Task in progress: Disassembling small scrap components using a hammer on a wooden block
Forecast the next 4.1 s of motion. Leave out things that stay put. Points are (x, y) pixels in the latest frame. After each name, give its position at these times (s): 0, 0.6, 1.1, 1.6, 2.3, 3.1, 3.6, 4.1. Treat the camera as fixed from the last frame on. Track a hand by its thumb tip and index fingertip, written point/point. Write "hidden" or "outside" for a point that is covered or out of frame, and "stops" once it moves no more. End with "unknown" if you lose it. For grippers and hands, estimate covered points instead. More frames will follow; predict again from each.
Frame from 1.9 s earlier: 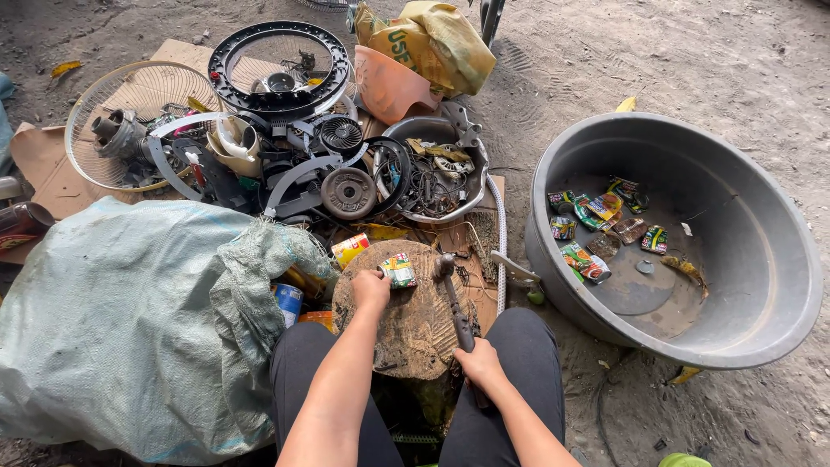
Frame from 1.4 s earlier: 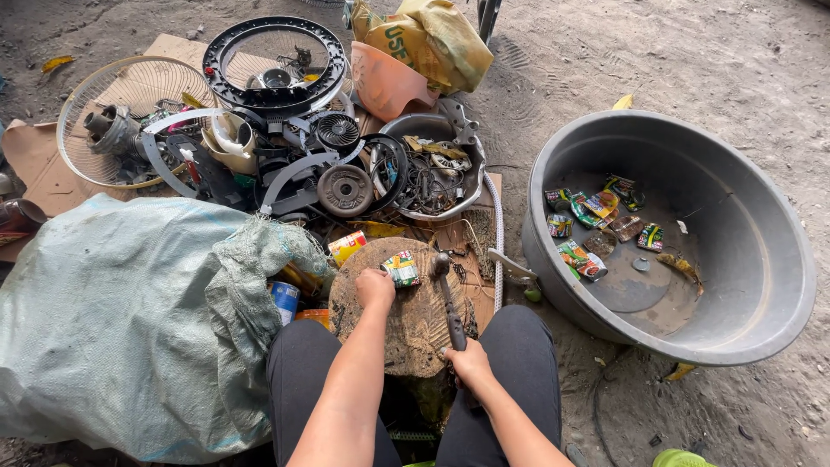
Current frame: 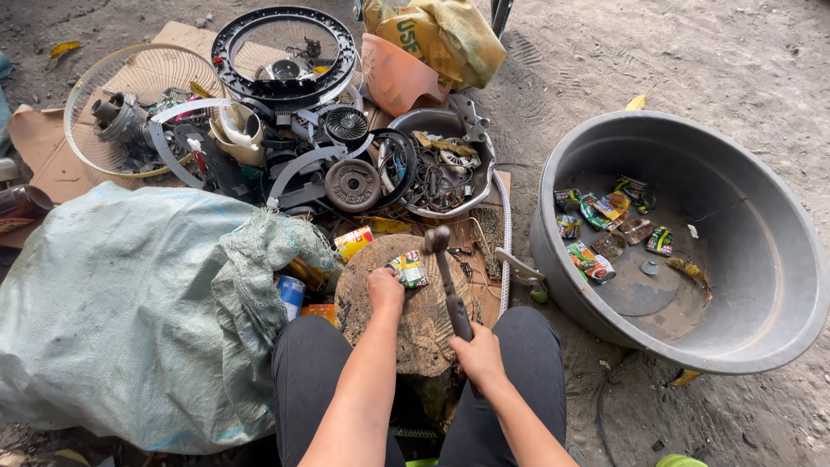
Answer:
ball-peen hammer with dark handle: (455, 305) (437, 311) (452, 307) (460, 318) (463, 319) (464, 319) (463, 321) (446, 304)
right hand: (452, 345)/(452, 346) (438, 345)/(441, 345) (451, 344)/(454, 348) (462, 354)/(463, 356) (465, 353)/(466, 355) (464, 352)/(466, 354) (464, 353)/(467, 355) (445, 347)/(449, 348)

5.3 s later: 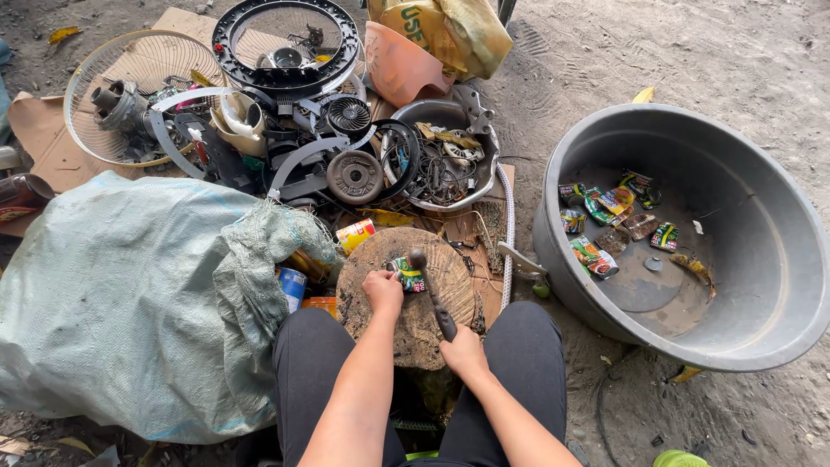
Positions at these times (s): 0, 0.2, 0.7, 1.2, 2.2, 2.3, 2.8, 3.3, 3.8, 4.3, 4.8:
ball-peen hammer with dark handle: (441, 314) (439, 312) (446, 309) (450, 316) (448, 307) (447, 313) (469, 322) (475, 315) (478, 316) (476, 319) (455, 302)
left hand: (396, 276)/(395, 277) (395, 277)/(396, 279) (395, 275)/(395, 278) (395, 276)/(396, 281) (394, 275)/(394, 279) (394, 276)/(394, 280) (393, 277)/(394, 281) (397, 297)/(396, 259) (395, 269)/(394, 284) (398, 279)/(395, 278) (393, 283)/(399, 281)
right hand: (447, 345)/(448, 342) (441, 349)/(443, 350) (448, 349)/(449, 348) (451, 357)/(450, 356) (449, 349)/(450, 351) (448, 353)/(452, 357) (466, 357)/(468, 358) (474, 351)/(476, 353) (476, 347)/(477, 351) (472, 351)/(474, 353) (458, 344)/(458, 343)

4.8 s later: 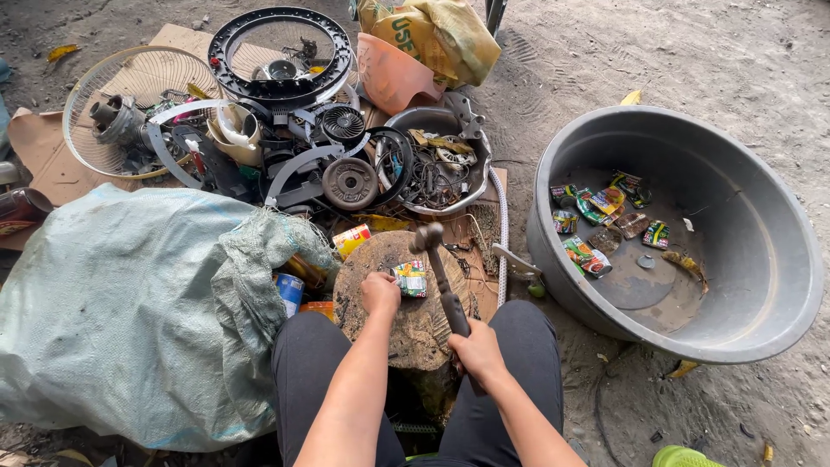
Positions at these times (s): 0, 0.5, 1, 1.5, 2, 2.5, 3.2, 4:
ball-peen hammer with dark handle: (450, 302) (437, 312) (447, 296) (442, 318) (454, 304) (441, 333) (442, 342) (441, 317)
right hand: (454, 343)/(454, 342) (433, 351)/(436, 350) (446, 341)/(448, 341) (446, 356)/(447, 353) (456, 347)/(457, 348) (447, 375)/(448, 376) (452, 385)/(452, 387) (442, 353)/(444, 350)

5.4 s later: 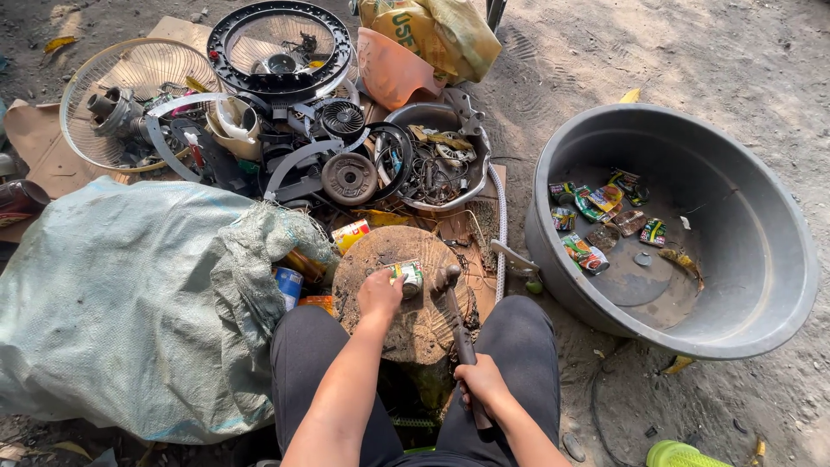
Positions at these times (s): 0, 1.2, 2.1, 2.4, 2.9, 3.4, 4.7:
ball-peen hammer with dark handle: (462, 337) (465, 336) (468, 311) (452, 312) (470, 306) (444, 310) (443, 303)
left hand: (400, 278)/(391, 275) (415, 318)/(397, 289) (394, 323)/(401, 290) (395, 324)/(402, 291) (393, 325)/(399, 291) (395, 325)/(400, 293) (381, 332)/(397, 292)
right hand: (460, 373)/(463, 374) (457, 365)/(458, 363) (462, 343)/(464, 341) (452, 345)/(455, 338) (463, 338)/(464, 335) (446, 343)/(450, 338) (446, 336)/(447, 324)

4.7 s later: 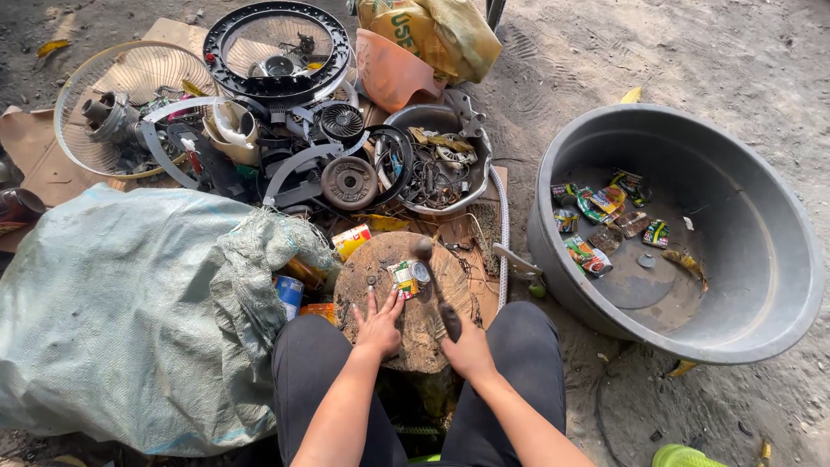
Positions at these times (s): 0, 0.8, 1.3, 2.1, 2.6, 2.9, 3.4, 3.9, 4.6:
ball-peen hammer with dark handle: (446, 309) (459, 302) (468, 319) (461, 307) (446, 315) (471, 318) (442, 327) (464, 312) (463, 297)
right hand: (450, 341)/(450, 330) (450, 332)/(457, 324) (464, 354)/(465, 348) (456, 342)/(458, 336) (445, 345)/(446, 337) (466, 346)/(468, 345) (446, 364)/(446, 354) (461, 348)/(464, 331) (461, 334)/(463, 328)

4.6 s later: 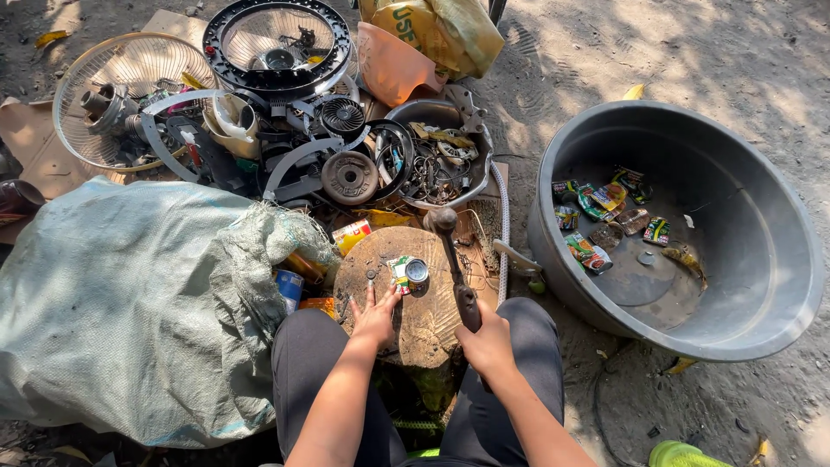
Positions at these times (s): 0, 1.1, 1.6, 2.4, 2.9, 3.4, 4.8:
ball-peen hammer with dark handle: (463, 293) (441, 319) (463, 304) (456, 304) (451, 304) (466, 289) (459, 322)
right hand: (461, 330)/(463, 324) (444, 352)/(446, 341) (461, 341)/(460, 329) (457, 344)/(455, 336) (449, 340)/(452, 333) (456, 331)/(459, 327) (459, 358)/(459, 353)

